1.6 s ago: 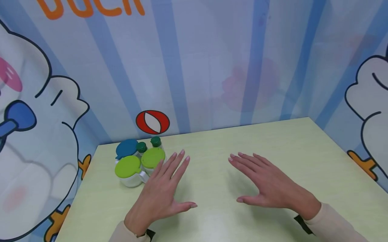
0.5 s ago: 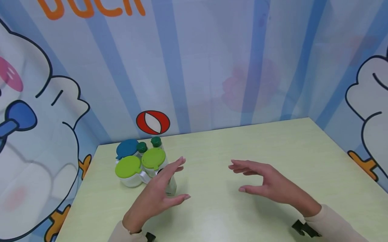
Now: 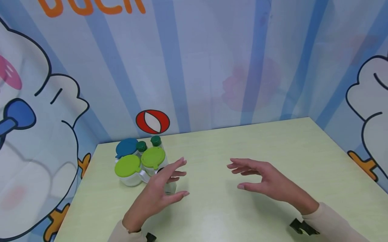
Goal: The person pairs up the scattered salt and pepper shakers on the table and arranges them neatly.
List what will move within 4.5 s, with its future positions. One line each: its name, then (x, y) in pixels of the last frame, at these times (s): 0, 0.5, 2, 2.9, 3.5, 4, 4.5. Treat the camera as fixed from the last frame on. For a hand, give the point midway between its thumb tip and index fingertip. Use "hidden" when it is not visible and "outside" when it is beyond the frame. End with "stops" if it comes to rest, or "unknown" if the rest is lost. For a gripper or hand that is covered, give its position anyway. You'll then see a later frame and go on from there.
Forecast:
left hand: (187, 172) (186, 172) (179, 172) (166, 171) (158, 170) (153, 170) (148, 170)
right hand: (231, 169) (229, 169) (222, 171) (213, 173) (208, 174) (203, 175) (200, 175)

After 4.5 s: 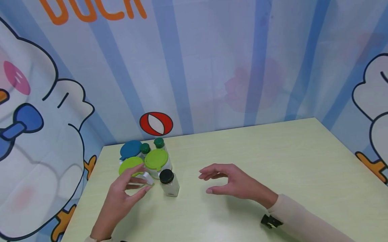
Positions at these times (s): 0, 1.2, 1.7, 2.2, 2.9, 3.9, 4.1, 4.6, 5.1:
white seasoning pot with green lid: (133, 169) (133, 169) (133, 169) (133, 169) (133, 172) (135, 176) stops
left hand: (151, 171) (139, 169) (134, 167) (133, 166) (134, 164) (137, 168) (137, 169) stops
right hand: (202, 177) (190, 176) (187, 176) (184, 176) (180, 173) (171, 174) (170, 175) stops

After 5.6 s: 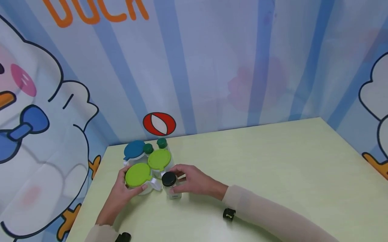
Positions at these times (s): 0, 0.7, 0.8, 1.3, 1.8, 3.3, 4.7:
white seasoning pot with green lid: (139, 179) (140, 179) (141, 179) (141, 180) (141, 181) (152, 180) (177, 178)
glass shaker with black cap: (172, 186) (171, 186) (171, 186) (171, 186) (171, 187) (198, 179) (224, 176)
left hand: (143, 170) (144, 170) (144, 171) (145, 171) (145, 171) (157, 171) (180, 168)
right hand: (171, 178) (169, 179) (169, 179) (169, 180) (170, 180) (194, 171) (219, 168)

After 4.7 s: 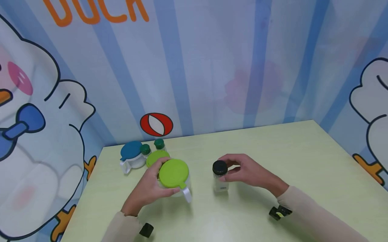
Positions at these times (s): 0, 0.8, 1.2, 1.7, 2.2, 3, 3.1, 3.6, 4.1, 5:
white seasoning pot with green lid: (175, 178) (193, 177) (200, 177) (207, 178) (216, 178) (232, 178) (234, 178) (242, 178) (252, 179) (268, 179)
glass shaker with black cap: (221, 176) (235, 175) (245, 176) (254, 176) (264, 174) (278, 171) (279, 171) (284, 171) (290, 171) (297, 172)
left hand: (178, 169) (194, 169) (202, 170) (208, 171) (217, 171) (231, 172) (233, 172) (241, 172) (250, 172) (264, 172)
right hand: (216, 168) (231, 167) (240, 167) (249, 166) (259, 164) (271, 162) (272, 162) (277, 161) (283, 161) (290, 162)

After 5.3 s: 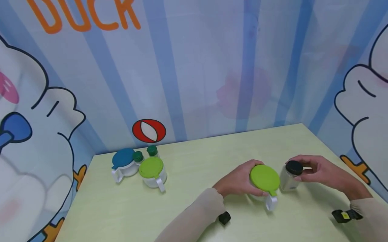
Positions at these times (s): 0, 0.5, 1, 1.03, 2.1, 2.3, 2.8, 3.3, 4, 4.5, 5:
white seasoning pot with green lid: (264, 182) (270, 183) (273, 183) (274, 183) (277, 180) (278, 180) stops
glass shaker with black cap: (291, 175) (294, 175) (295, 176) (295, 176) (298, 175) stops
left hand: (260, 176) (265, 176) (269, 176) (269, 176) (271, 171) (271, 172) (271, 171) stops
right hand: (283, 165) (286, 167) (288, 167) (288, 167) (292, 167) stops

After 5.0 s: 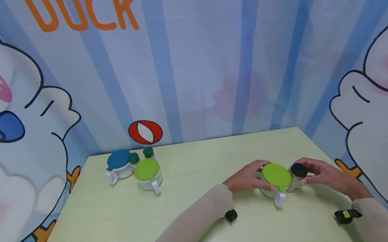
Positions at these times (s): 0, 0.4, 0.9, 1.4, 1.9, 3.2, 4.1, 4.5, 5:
left hand: (268, 171) (264, 168) (246, 164) (230, 161) (218, 161) (194, 164) (174, 163) (164, 162) (155, 164)
right hand: (288, 168) (288, 166) (283, 159) (269, 158) (257, 157) (228, 160) (212, 161) (208, 159) (203, 159)

